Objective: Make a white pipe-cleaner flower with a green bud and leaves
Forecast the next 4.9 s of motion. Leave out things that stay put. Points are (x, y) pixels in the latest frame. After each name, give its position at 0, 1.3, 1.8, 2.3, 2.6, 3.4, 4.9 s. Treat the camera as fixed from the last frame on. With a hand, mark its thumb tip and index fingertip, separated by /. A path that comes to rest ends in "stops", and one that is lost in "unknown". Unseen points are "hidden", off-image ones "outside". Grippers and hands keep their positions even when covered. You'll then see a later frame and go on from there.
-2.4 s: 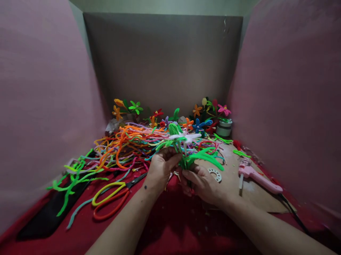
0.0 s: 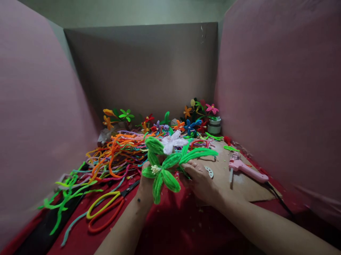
white and green pipe-cleaner flower bouquet: (172, 160) (166, 174) (167, 167) (165, 172) (165, 173) (174, 152) (178, 146)
right hand: (181, 164)/(187, 174) (179, 177)/(183, 188) (178, 171)/(180, 185) (178, 176)/(187, 187) (178, 177)/(187, 188) (188, 162)/(190, 171) (182, 163)/(180, 164)

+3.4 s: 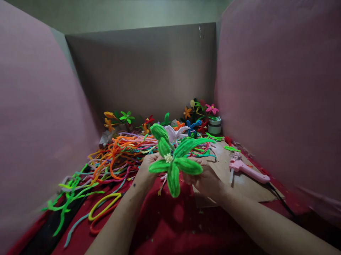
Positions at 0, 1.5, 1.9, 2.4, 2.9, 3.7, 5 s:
white and green pipe-cleaner flower bouquet: (173, 154) (177, 147) (175, 149) (180, 147) (180, 146) (179, 150) (186, 142)
left hand: (170, 157)/(167, 165) (179, 163)/(175, 163) (175, 162)/(177, 160) (174, 155)/(177, 170) (184, 169)/(187, 166) (182, 166)/(187, 159) (183, 164)/(180, 164)
right hand: (186, 163)/(189, 173) (181, 165)/(179, 165) (180, 169)/(178, 171) (180, 165)/(182, 171) (181, 166)/(182, 171) (184, 166)/(187, 172) (186, 156)/(182, 155)

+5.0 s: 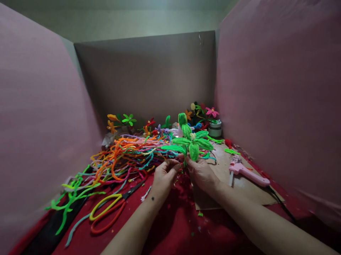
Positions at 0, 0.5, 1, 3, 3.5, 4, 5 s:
white and green pipe-cleaner flower bouquet: (186, 144) (183, 144) (177, 145) (175, 154) (176, 157) (181, 153) (166, 141)
left hand: (183, 165)/(180, 165) (187, 172)/(186, 176) (184, 168)/(182, 176) unknown
right hand: (185, 158)/(181, 157) (183, 160)/(176, 162) (181, 166)/(178, 168) (204, 139)/(195, 136) (195, 128)/(192, 120) (189, 131)/(186, 115) (181, 160)/(178, 164)

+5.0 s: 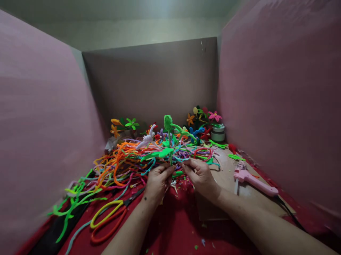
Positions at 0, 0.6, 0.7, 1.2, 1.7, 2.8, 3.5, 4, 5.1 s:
white and green pipe-cleaner flower bouquet: (168, 147) (183, 147) (183, 148) (183, 152) (178, 149) (171, 145) (168, 147) (167, 145) (163, 148)
left hand: (175, 167)/(173, 173) (184, 172)/(183, 179) (183, 171)/(183, 179) (181, 168)/(179, 178) (176, 166)/(176, 175) (174, 170)/(175, 172) (170, 167)/(173, 174) (168, 166)/(169, 174) (176, 170)/(176, 169)
right hand: (183, 166)/(181, 170) (187, 154)/(186, 156) (186, 155)/(184, 157) (184, 163)/(182, 164) unknown

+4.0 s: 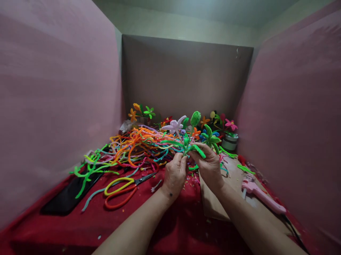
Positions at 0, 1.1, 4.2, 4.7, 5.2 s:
white and green pipe-cleaner flower bouquet: (189, 138) (186, 140) (177, 162) (187, 159) (200, 132)
left hand: (185, 158)/(185, 165) (193, 163)/(192, 163) unknown
right hand: (191, 153)/(192, 147) (190, 154)/(190, 156) (184, 178)/(180, 182) (197, 153)/(194, 149) (212, 128)/(212, 133)

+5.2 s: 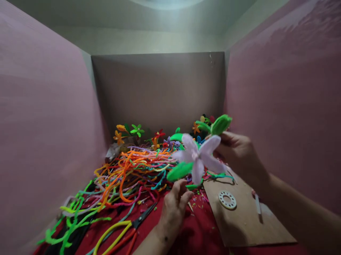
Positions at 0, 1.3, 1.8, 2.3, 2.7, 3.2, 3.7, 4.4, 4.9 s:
white and green pipe-cleaner flower bouquet: (198, 152) (179, 125) (177, 131) stops
green pipe-cleaner leaf sprig: (194, 186) (194, 186) (194, 186) (194, 186) (194, 186) (186, 189) (215, 156) (220, 171) (219, 171)
right hand: (209, 143)/(210, 147) (182, 122)/(182, 121) (181, 128)/(183, 126) (190, 123)/(190, 124) (195, 138)/(193, 139) (196, 187)/(194, 189) (223, 160)/(218, 155) (222, 168)/(217, 166) (209, 184)/(204, 185)

